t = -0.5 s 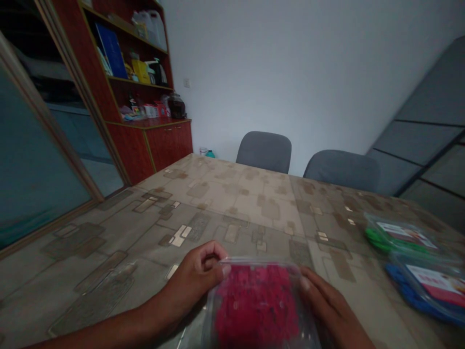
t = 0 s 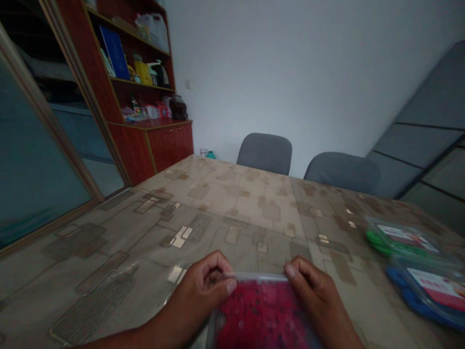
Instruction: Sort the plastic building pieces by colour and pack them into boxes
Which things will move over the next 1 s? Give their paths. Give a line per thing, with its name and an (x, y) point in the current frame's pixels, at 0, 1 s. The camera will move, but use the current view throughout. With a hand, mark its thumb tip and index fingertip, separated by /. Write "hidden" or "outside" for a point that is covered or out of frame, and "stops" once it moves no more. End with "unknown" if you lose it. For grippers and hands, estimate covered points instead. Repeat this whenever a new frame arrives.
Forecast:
left hand: (242, 282)/(227, 287) (239, 271)/(233, 274)
right hand: (284, 265)/(297, 291) (272, 258)/(289, 279)

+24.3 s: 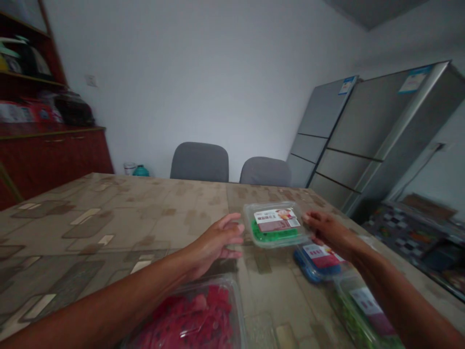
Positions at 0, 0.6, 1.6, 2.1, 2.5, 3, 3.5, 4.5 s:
clear box of bright green flower discs: hidden (266, 235) (240, 264) (233, 268) (231, 274) (232, 279) (227, 279) (192, 236)
clear lid with peanut label: hidden (266, 229) (242, 238) (245, 229) (280, 198) (272, 207) (261, 211) (249, 237)
left hand: (247, 225)/(243, 218) (237, 232)/(234, 212) (206, 237)/(226, 225) (215, 317)/(209, 221) (211, 340)/(202, 229) (214, 341)/(207, 230) outside/(203, 223) (175, 253)/(180, 216)

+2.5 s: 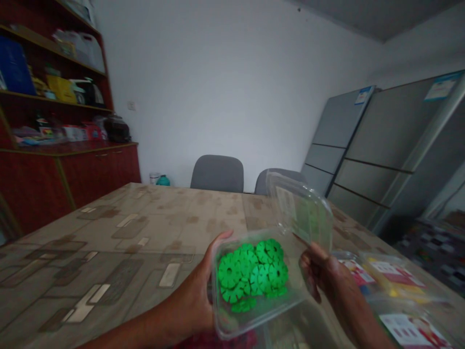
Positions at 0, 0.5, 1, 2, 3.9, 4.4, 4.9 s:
plain clear plastic lid: (217, 328) (217, 328) (217, 328) (217, 328) (138, 296) (141, 311) (120, 314)
clear box of bright green flower discs: (256, 280) (257, 284) (253, 284) (216, 243) (215, 247) stops
clear lid with peanut label: (300, 211) (292, 219) (281, 222) (269, 247) hidden hidden (219, 328)
left hand: (242, 337)/(228, 236) (244, 338)/(232, 238) outside/(228, 232) (204, 257)/(204, 224) (104, 337)/(129, 265) outside/(136, 275) (180, 295)/(185, 294)
right hand: (327, 256)/(309, 278) (318, 266)/(296, 274) (303, 258)/(288, 263) (290, 272)/(288, 255) unknown

